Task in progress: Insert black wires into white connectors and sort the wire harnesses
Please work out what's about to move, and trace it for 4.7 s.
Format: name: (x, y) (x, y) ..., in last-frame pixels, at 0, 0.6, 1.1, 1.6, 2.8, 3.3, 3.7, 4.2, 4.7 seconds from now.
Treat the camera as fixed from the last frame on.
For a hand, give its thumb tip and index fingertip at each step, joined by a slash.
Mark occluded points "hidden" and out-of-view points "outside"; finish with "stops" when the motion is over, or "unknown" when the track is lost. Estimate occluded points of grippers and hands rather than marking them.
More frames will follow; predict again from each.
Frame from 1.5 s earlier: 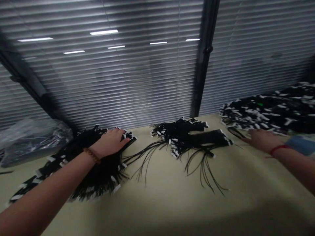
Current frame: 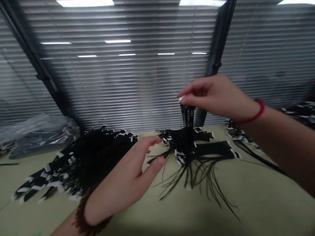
black wire harness with white connector: (209, 169) (209, 169) (209, 169) (209, 169) (216, 166) hidden hidden hidden hidden
bunch of black wires with white connectors: (188, 134) (164, 170) (143, 175) (190, 133) (184, 169) (166, 156) (134, 136) (137, 138) (166, 141)
left hand: (164, 159)/(163, 141) (176, 166)/(180, 175) (148, 152)/(139, 184) (167, 162)/(165, 181) (206, 184)/(199, 165) unknown
right hand: (177, 103)/(176, 100) (168, 160)/(160, 145) (147, 172)/(141, 157) (202, 102)/(193, 106) (234, 167)/(228, 166) unknown

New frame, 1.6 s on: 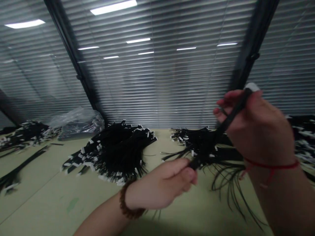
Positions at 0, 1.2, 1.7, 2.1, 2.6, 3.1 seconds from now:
black wire harness with white connector: (229, 178) (242, 173) hidden hidden hidden hidden
bunch of black wires with white connectors: (219, 131) (204, 170) (187, 153) (162, 128) (163, 131) (187, 139)
left hand: (190, 159)/(186, 177) (230, 190)/(222, 168) unknown
right hand: (237, 99)/(224, 103) (268, 179)/(259, 176) unknown

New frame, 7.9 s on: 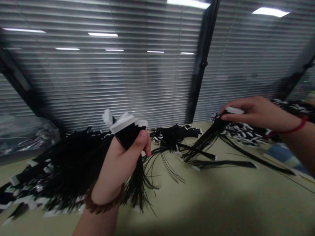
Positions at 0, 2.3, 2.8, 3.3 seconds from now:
bunch of black wires with white connectors: (130, 151) (150, 168) (154, 169) (143, 152)
left hand: (149, 129)/(150, 147) (171, 157)/(159, 130) (164, 150)/(140, 140) (159, 137)/(151, 154)
right hand: (219, 119)/(218, 117) (139, 203)/(135, 184) (141, 210)/(143, 199) (149, 205)/(150, 195)

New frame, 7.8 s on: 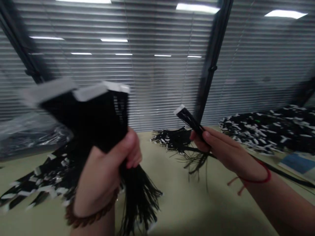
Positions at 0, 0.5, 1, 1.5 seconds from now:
bunch of black wires with white connectors: hidden (153, 143) (158, 144) (159, 147)
narrow black wire harness: (198, 131) (165, 135) (172, 135) hidden
right hand: (201, 133)/(191, 140) (168, 145)/(161, 133) (173, 144)/(168, 127) (165, 151)/(157, 136)

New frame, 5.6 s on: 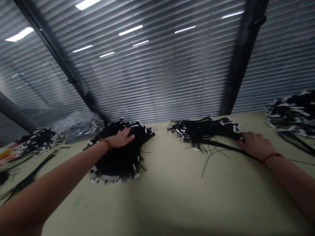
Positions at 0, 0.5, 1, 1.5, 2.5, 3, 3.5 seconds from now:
small bunch of black wire harnesses: (221, 133) (224, 129) (225, 148) (205, 94) (159, 136) (155, 136) (163, 135)
black wire harness with white connector: (224, 146) (224, 146) (224, 146) (224, 146) (224, 146) (230, 149) (225, 103)
right hand: (237, 140)/(241, 137) (238, 131)/(242, 130) (248, 154)/(234, 151) (210, 146)/(210, 117) (207, 171)/(195, 166) (258, 155)/(260, 161) (238, 94)/(264, 94)

